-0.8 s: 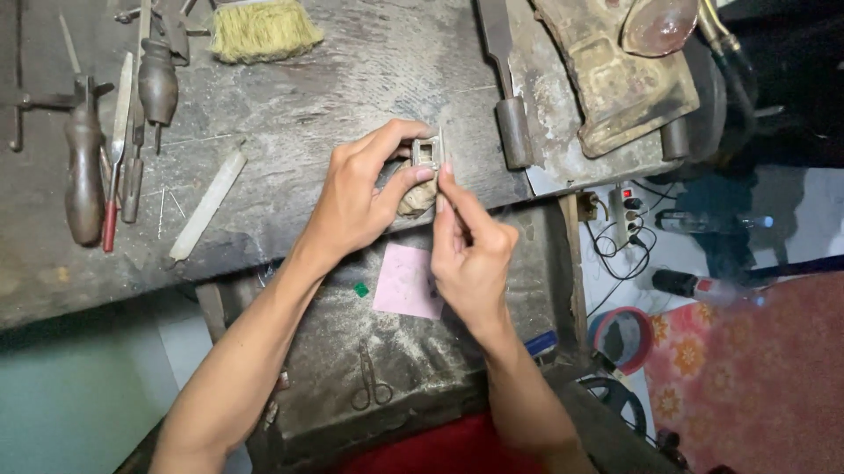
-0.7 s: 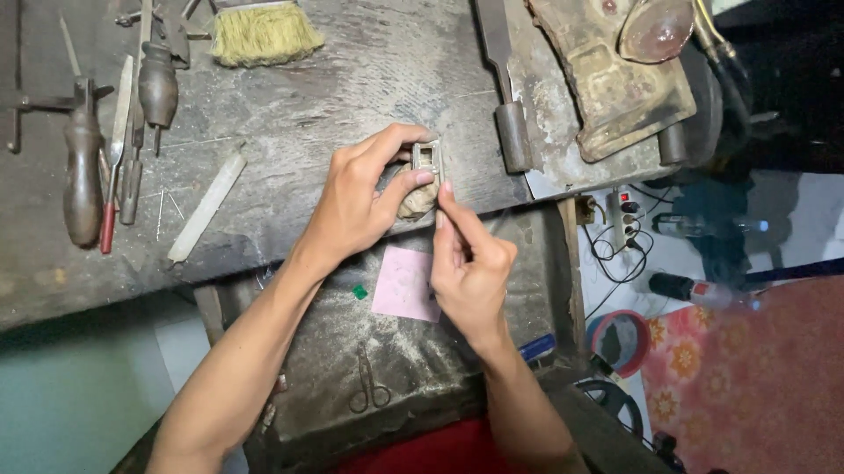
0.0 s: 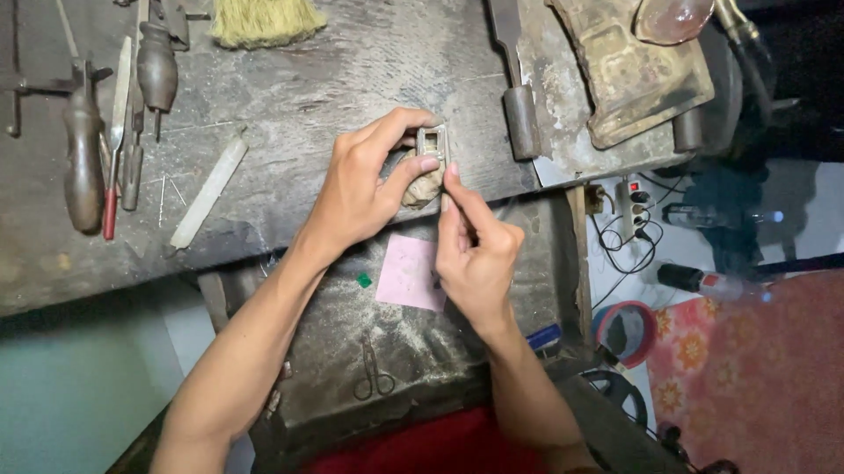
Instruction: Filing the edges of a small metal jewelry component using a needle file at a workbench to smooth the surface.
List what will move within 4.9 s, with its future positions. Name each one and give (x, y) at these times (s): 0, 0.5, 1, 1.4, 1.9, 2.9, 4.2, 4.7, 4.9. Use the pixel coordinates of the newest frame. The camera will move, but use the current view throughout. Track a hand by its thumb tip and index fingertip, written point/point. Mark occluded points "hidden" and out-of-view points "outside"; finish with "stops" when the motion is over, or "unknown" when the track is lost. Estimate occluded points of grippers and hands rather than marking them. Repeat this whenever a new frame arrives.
thin metal needle file: (447, 157) (446, 182) (444, 175) (447, 181) (453, 217) (446, 168) (448, 159) (447, 181) (447, 168)
right hand: (451, 208)/(438, 189) (454, 223)/(440, 205) (444, 220)/(435, 196) (447, 223)/(437, 202) (468, 259)/(459, 234) (448, 214)/(448, 182) (448, 206)/(440, 187) (449, 221)/(439, 201) (450, 216)/(440, 195)

